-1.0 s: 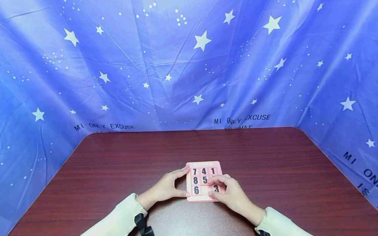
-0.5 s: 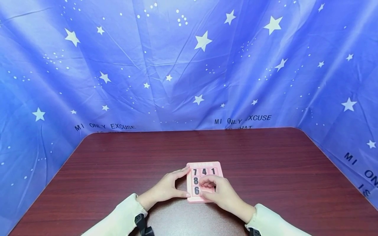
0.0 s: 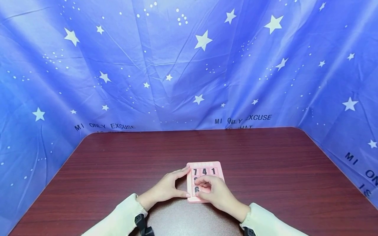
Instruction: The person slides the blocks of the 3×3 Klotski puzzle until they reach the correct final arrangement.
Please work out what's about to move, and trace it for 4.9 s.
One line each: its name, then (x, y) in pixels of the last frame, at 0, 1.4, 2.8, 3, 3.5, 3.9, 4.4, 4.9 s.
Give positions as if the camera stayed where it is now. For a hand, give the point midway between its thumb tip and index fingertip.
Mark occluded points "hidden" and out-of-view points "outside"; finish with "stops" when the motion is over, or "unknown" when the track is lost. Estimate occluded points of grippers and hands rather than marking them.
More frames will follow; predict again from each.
pink number 6 tile: (197, 190) (200, 190) (201, 190) (201, 191) (201, 190) (201, 190) (201, 190) (205, 190)

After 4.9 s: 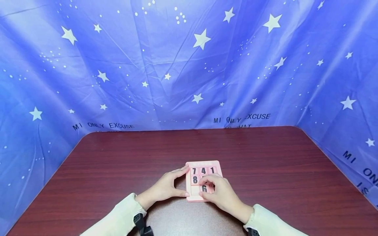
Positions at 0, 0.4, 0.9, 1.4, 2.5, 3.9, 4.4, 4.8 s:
pink number 8 tile: (195, 180) (195, 180) (195, 180) (195, 180) (195, 184) (196, 190) stops
right hand: (203, 191) (204, 191) (204, 184) (203, 182) (203, 184) (204, 186) (202, 172) (201, 170)

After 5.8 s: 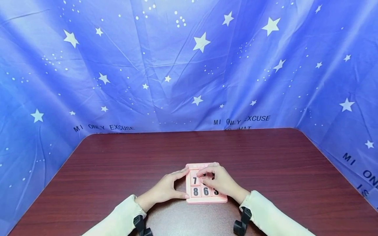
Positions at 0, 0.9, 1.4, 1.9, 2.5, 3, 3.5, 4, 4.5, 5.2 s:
pink number 4 tile: (203, 173) (203, 173) (203, 173) (203, 173) (203, 173) (203, 173) (202, 173) (199, 173) (195, 173) (194, 173)
right hand: (202, 179) (209, 173) (211, 173) (210, 173) (210, 173) (211, 173) (209, 173) (207, 174) (203, 173) (203, 174)

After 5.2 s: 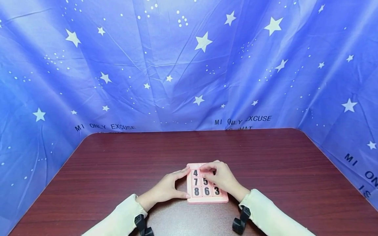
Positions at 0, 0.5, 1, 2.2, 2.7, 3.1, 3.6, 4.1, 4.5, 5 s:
pink number 1 tile: (214, 172) (214, 172) (214, 173) (204, 173) stops
pink number 2 tile: (215, 181) (215, 181) (215, 181) (215, 181) (215, 181) (215, 181) (215, 181) (214, 178) (214, 174) (213, 172)
right hand: (204, 174) (217, 172) (221, 172) (211, 172) (214, 173) (221, 178) (221, 181) (221, 178) (220, 175) (219, 173)

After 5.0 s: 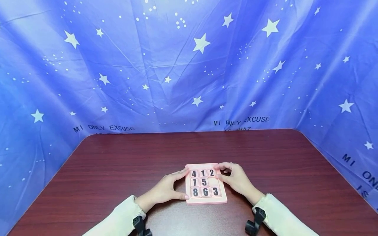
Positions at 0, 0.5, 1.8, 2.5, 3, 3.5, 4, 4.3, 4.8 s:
pink number 6 tile: (206, 192) (206, 192) (206, 192) (206, 192) (206, 192) (205, 192) (206, 192) (209, 192) (215, 192)
pink number 3 tile: (215, 191) (215, 191) (215, 187) (213, 182) stops
right hand: (218, 173) (217, 180) (218, 187) (216, 182) (210, 190) (206, 193) (207, 193) (209, 193) (215, 193)

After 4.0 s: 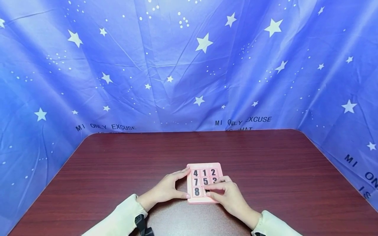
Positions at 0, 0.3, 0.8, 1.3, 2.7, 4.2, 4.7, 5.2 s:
pink number 6 tile: (208, 191) (211, 192) (217, 191) (217, 191) hidden hidden hidden (217, 191)
pink number 8 tile: (197, 192) (197, 192) (197, 192) (197, 192) (197, 192) (199, 192) (204, 191) (207, 191)
right hand: (208, 193) (211, 192) (217, 192) (217, 191) (199, 192) (197, 193) (203, 193) (207, 193)

